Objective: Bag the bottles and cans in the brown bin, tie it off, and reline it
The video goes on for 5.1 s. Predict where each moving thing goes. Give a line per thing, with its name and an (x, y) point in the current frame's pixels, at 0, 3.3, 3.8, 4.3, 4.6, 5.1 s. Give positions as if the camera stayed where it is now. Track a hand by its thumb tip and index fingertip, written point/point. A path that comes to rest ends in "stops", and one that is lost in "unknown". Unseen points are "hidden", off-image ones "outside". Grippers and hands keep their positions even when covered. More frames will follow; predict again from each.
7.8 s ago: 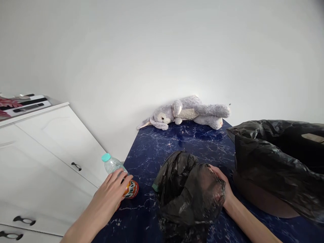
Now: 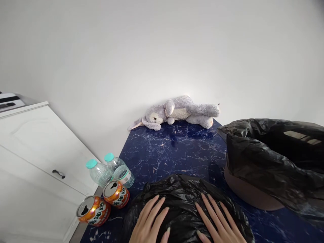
black plastic bag: (185, 209) (181, 231) (182, 224) (183, 228) (187, 223) (182, 222)
right hand: (196, 231)/(194, 204) outside/(210, 230) (232, 229)/(223, 219) unknown

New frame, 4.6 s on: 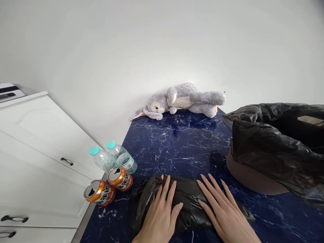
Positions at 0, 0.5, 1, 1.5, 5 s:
black plastic bag: (186, 204) (182, 203) (181, 203) (176, 203) (238, 217)
left hand: (178, 204)/(177, 181) (160, 198)/(161, 178) (169, 196)/(169, 176) (203, 207)/(195, 176) outside/(217, 225)

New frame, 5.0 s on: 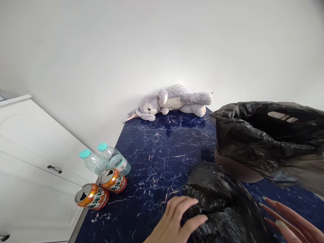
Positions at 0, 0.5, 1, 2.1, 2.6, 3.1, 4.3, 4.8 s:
black plastic bag: (223, 206) (219, 200) (216, 196) (217, 195) (214, 200) (215, 189) hidden (190, 142)
left hand: outside/(205, 216) (190, 193)/(192, 205) (201, 204)/(212, 196) (208, 212)/(211, 194) (195, 216)/(203, 213) (196, 181)/(199, 177) (172, 162)/(173, 160) (163, 158)/(161, 155)

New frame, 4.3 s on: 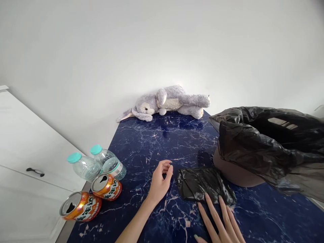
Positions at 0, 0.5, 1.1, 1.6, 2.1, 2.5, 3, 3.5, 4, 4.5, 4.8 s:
black plastic bag: hidden (190, 146) (193, 140) (204, 136) stops
brown bin with black liner: (263, 146) (263, 146) (263, 146) (263, 146) (263, 146) (263, 146) (263, 146) (263, 146) (263, 146) (260, 147) (255, 146)
left hand: (172, 166)/(173, 163) (163, 162)/(160, 159) (164, 163)/(164, 161) (165, 163)/(165, 162) (166, 164)/(166, 164) (167, 166)/(169, 166) (168, 168)/(171, 172) stops

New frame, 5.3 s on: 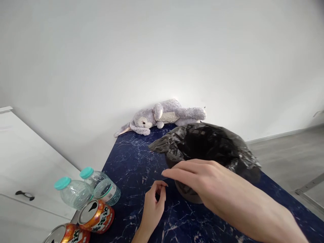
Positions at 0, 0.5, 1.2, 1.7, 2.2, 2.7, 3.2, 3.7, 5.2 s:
brown bin with black liner: (208, 159) (180, 162) (179, 160) (174, 170) stops
clear bottle with teal cap: (102, 186) (102, 186) (102, 186) (102, 186) (102, 186) (98, 184) (132, 166) (182, 137) hidden
left hand: (164, 185)/(167, 188) (155, 183)/(153, 175) unknown
right hand: (200, 189)/(163, 178) (178, 187)/(146, 172) (160, 196)/(146, 177) (88, 226)/(80, 227) (72, 200)/(71, 187) (81, 191)/(80, 188) unknown

